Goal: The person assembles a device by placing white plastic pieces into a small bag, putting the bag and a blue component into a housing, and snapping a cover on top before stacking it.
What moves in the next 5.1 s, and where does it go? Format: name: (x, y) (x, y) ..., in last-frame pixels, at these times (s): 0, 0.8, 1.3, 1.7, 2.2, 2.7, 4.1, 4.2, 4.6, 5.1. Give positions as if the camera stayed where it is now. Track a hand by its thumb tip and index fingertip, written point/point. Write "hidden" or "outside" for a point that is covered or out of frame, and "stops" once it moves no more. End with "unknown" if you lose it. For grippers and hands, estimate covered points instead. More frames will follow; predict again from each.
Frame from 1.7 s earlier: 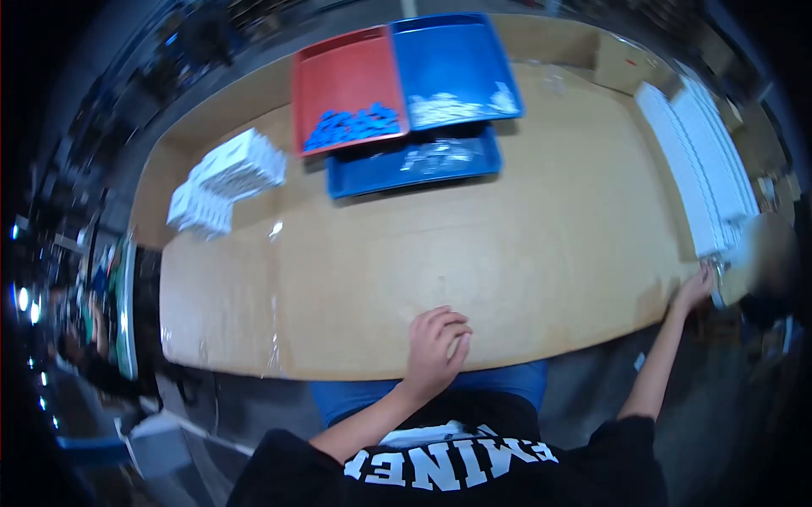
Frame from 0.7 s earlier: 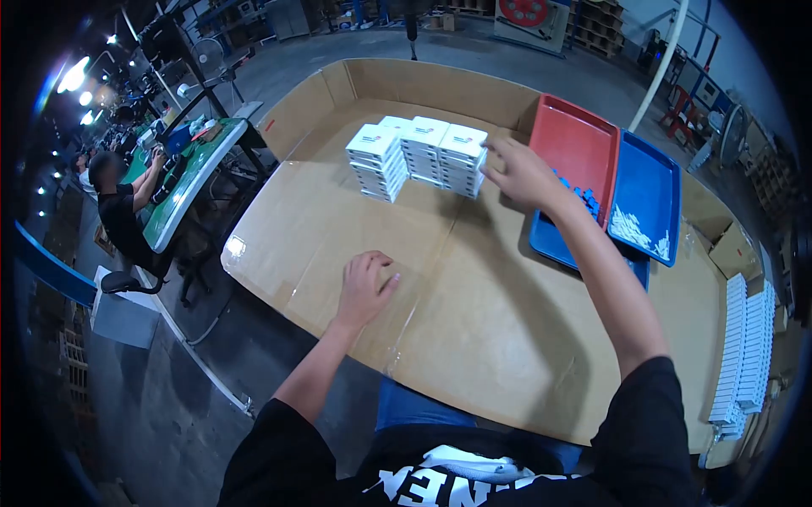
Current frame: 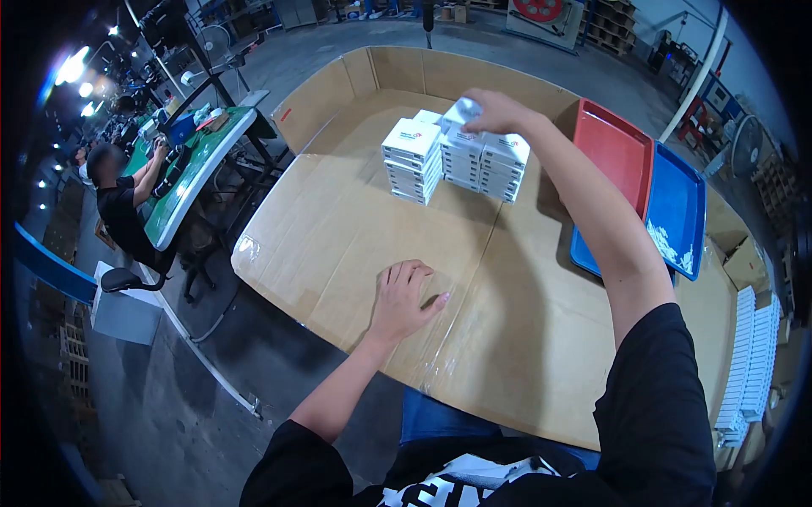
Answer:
white plastic device housing with cover: (462, 115) (634, 250) (604, 368) (587, 403) (588, 405) (577, 403) (563, 392) (565, 386) (569, 396) (573, 403)
left hand: (444, 296)/(429, 273) (431, 282)/(422, 263) (610, 386)/(612, 363) (585, 407)/(594, 398) (595, 397)/(600, 396) (585, 395)/(589, 393) (576, 392)/(569, 360) (575, 394)/(570, 362) (578, 405)/(578, 369) (585, 420)/(584, 375)
right hand: (464, 130)/(464, 95) (627, 291)/(666, 259) (618, 381)/(624, 368) (582, 437)/(614, 392) (581, 438)/(612, 387) (581, 434)/(597, 388) (573, 418)/(581, 388) (570, 421)/(582, 391) (573, 423)/(587, 397) (580, 430)/(592, 404)

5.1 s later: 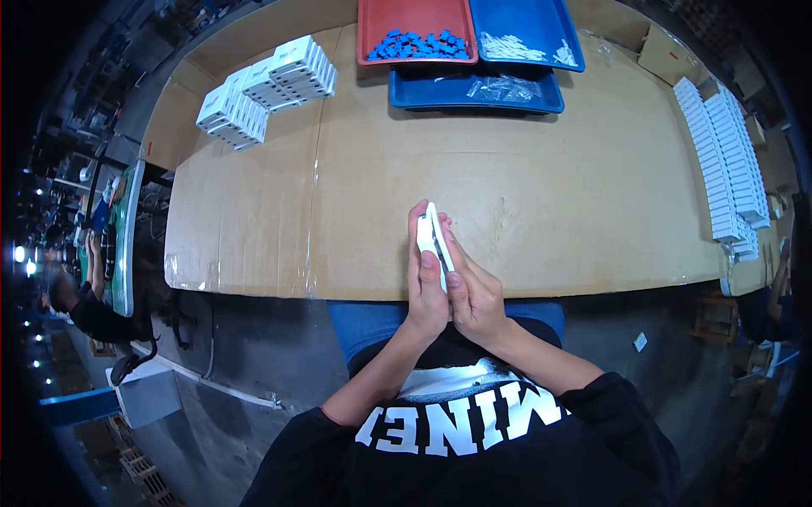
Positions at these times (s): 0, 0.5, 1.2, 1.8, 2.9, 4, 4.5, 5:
white plastic device housing with cover: (433, 242) (441, 232) (425, 263) (425, 272) (462, 256) (434, 224) stops
left hand: (424, 253)/(426, 205) (455, 266)/(413, 194) (432, 305)/(409, 223) (422, 303)/(412, 229) (430, 224)/(474, 222) (429, 219)/(439, 211) (432, 229)/(443, 219) (430, 231)/(436, 211)
right hand: (449, 270)/(447, 232) (457, 242)/(444, 224) (430, 283)/(433, 232) (435, 283)/(432, 239) (448, 300)/(460, 220) (452, 258)/(452, 217) (455, 257)/(453, 222) (456, 261)/(453, 225)

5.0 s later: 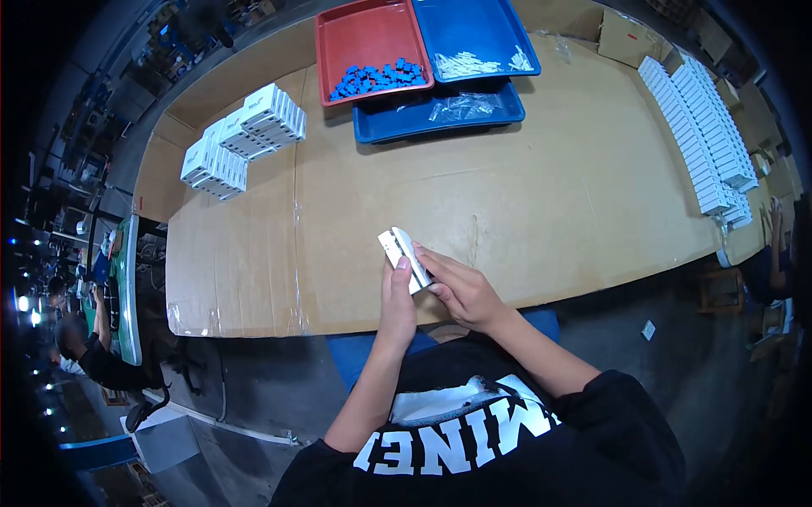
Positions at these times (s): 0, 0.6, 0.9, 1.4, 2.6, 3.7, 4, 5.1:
white plastic device housing with cover: (405, 259) (415, 264) (401, 262) (401, 267) (393, 275) (400, 266) (421, 281) (405, 257)
left hand: (401, 260)/(408, 240) (386, 258)/(396, 220) (367, 285)/(381, 221) (365, 301)/(382, 226) (400, 302)/(363, 235) (394, 297)/(381, 235) (384, 253)/(432, 242) (390, 255)/(402, 236)
right hand: (428, 286)/(420, 252) (421, 284)/(423, 236) (410, 299)/(413, 250) (413, 300)/(414, 256) (404, 280)/(397, 261) (419, 275)/(409, 251) (418, 323)/(412, 252) (426, 292)/(416, 249)

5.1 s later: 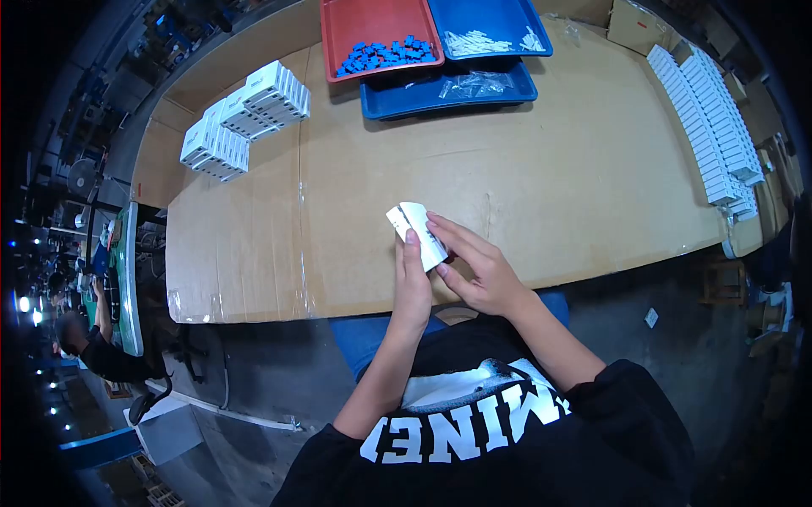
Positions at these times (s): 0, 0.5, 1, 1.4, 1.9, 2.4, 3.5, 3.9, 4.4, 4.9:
white plastic device housing with cover: (419, 234) (419, 236) (403, 233) (424, 231) (413, 247) (420, 255) (421, 246) (414, 255) (418, 268) (426, 252)
left hand: (404, 232)/(414, 214) (410, 233)/(433, 231) (397, 232)/(405, 217) (444, 259)/(396, 193) (391, 270)/(394, 203) (403, 294)/(404, 211) (408, 278)/(406, 209) (400, 294)/(394, 216) (383, 306)/(395, 206) (436, 281)/(407, 205)
right hand: (442, 271)/(432, 226) (441, 263)/(437, 230) (432, 260)/(421, 226) (432, 249)/(423, 217) (423, 288)/(421, 243) (438, 296)/(433, 253) (436, 279)/(436, 232) (433, 289)/(429, 240) (455, 238)/(423, 248) (445, 238)/(431, 227)

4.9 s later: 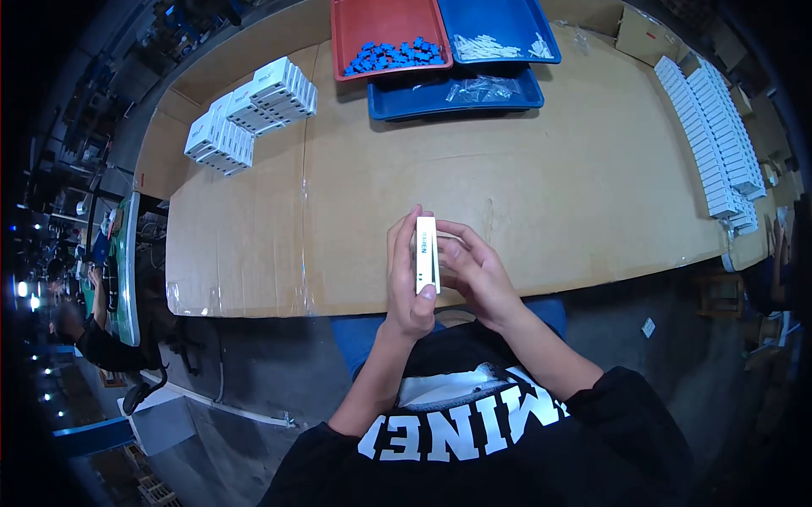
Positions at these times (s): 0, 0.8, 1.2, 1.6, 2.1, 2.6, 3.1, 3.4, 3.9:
white plastic device housing with cover: (428, 255) (411, 277) (418, 247) (449, 269) (449, 240) (416, 238) (416, 243) (419, 248) (442, 244)
left hand: (437, 284)/(411, 208) (409, 307)/(397, 234) (407, 270)/(402, 212) (411, 239)/(458, 233) (410, 250)/(451, 229) (404, 240)/(417, 223) (412, 243)/(426, 234) (413, 248)/(431, 243) (453, 276)/(409, 202)
right hand: (447, 242)/(433, 230) (419, 286)/(414, 239) (441, 262)/(434, 230) (440, 313)/(438, 236) (464, 275)/(450, 206) (436, 276)/(430, 233) (436, 272)/(433, 241) (439, 272)/(437, 244) (458, 243)/(443, 225)

